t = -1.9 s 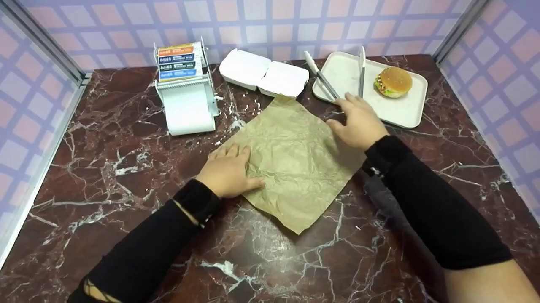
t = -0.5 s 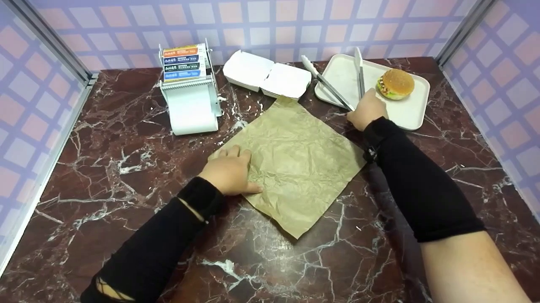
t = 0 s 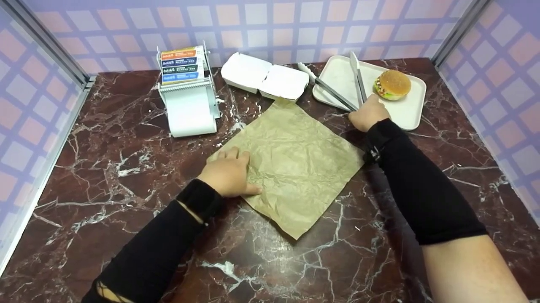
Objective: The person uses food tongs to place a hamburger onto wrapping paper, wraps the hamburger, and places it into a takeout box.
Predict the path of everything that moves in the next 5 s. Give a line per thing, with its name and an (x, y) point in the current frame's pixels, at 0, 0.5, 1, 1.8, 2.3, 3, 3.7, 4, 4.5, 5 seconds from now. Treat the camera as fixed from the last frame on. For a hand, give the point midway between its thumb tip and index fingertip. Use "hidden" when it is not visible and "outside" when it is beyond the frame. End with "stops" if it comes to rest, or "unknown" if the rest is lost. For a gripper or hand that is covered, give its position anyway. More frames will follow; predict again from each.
metal food tongs with white tips: (346, 90) (356, 82) (407, 94) (408, 102) (410, 105) (399, 96) (336, 153) (331, 156) (340, 128) (372, 89)
hamburger: (392, 85) (392, 85) (392, 85) (392, 85) (393, 85) (375, 68) (298, 142) (294, 148) stops
right hand: (359, 105) (366, 100) (417, 111) (423, 118) (423, 116) (414, 114) (367, 157) (362, 158) (367, 145) (390, 113)

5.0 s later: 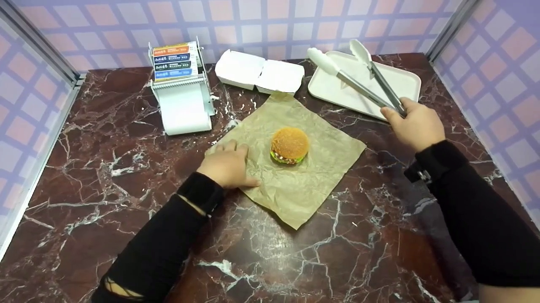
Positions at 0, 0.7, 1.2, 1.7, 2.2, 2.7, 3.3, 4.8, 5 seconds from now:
metal food tongs with white tips: (368, 84) (366, 88) (364, 91) (364, 93) stops
right hand: (386, 108) (379, 108) (377, 110) (378, 113) (380, 117) (343, 100) (292, 111) (291, 120) (293, 125)

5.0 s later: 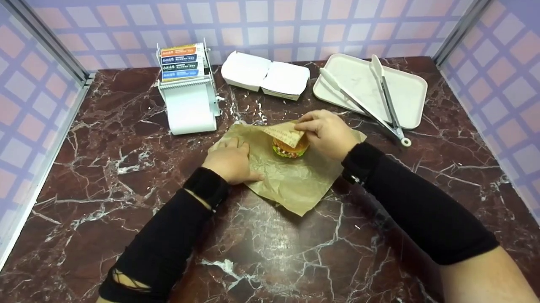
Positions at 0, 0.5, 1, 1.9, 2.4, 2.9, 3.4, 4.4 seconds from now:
brown wrapping paper: (289, 162) (288, 158) (289, 158) (289, 160) (288, 157) (288, 155) (288, 149) (288, 147)
left hand: (253, 155) (252, 156) (280, 136) (293, 142) (288, 138) (289, 137) (292, 139) (279, 147)
right hand: (297, 127) (297, 140) (298, 149) (295, 169) (296, 188) (301, 185) (297, 158) (299, 133)

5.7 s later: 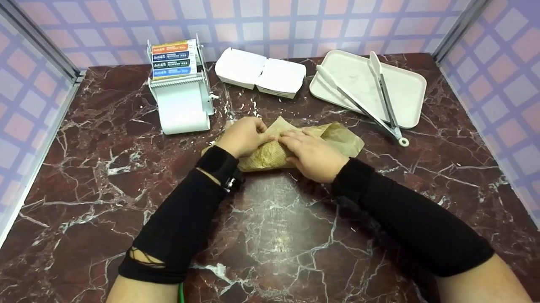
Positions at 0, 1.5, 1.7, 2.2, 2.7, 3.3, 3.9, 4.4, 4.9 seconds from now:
brown wrapping paper: (277, 149) (273, 150) (273, 150) (268, 148) stops
left hand: (269, 133) (261, 143) (259, 142) (228, 137) (210, 138) (208, 143) (208, 137) (220, 126) (228, 143)
right hand: (280, 146) (273, 148) (272, 149) (264, 144) stops

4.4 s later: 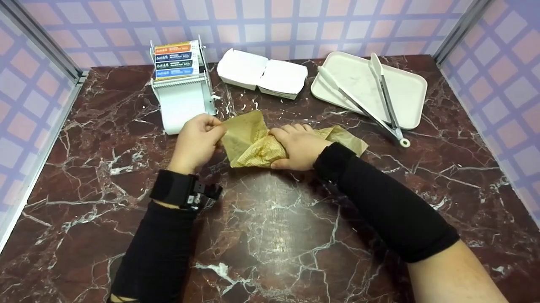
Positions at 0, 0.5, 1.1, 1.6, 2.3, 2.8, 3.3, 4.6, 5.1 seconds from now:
brown wrapping paper: (268, 146) (268, 146) (271, 147) (274, 144) (287, 144) (290, 148) (294, 150) (295, 156) (297, 157)
left hand: (222, 126) (230, 143) (253, 135) (262, 128) (273, 129) (277, 131) unknown
right hand: (267, 144) (267, 144) (267, 144) (279, 148) (290, 161) (275, 149) (288, 143) (299, 142) (301, 141)

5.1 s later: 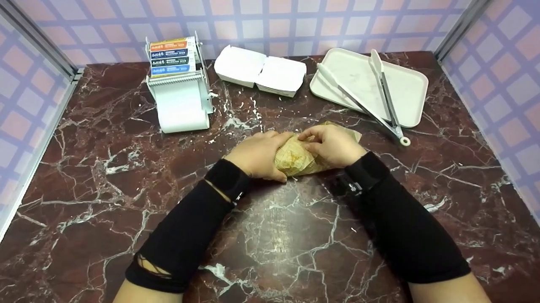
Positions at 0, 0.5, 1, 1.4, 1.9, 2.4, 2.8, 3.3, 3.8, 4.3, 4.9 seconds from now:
brown wrapping paper: (295, 156) (304, 152) (306, 151) (306, 150) (306, 148) (305, 146) (297, 149) (288, 151) (288, 151) (283, 150) (279, 148)
left hand: (287, 154) (284, 152) (283, 152) (283, 152) (283, 152) (283, 150) (282, 150) (282, 150) (281, 149) (285, 152) (278, 147)
right hand: (300, 139) (325, 124) (331, 130) (333, 108) (329, 109) (324, 106) (310, 108) (286, 128) (293, 138) (286, 142) (280, 147)

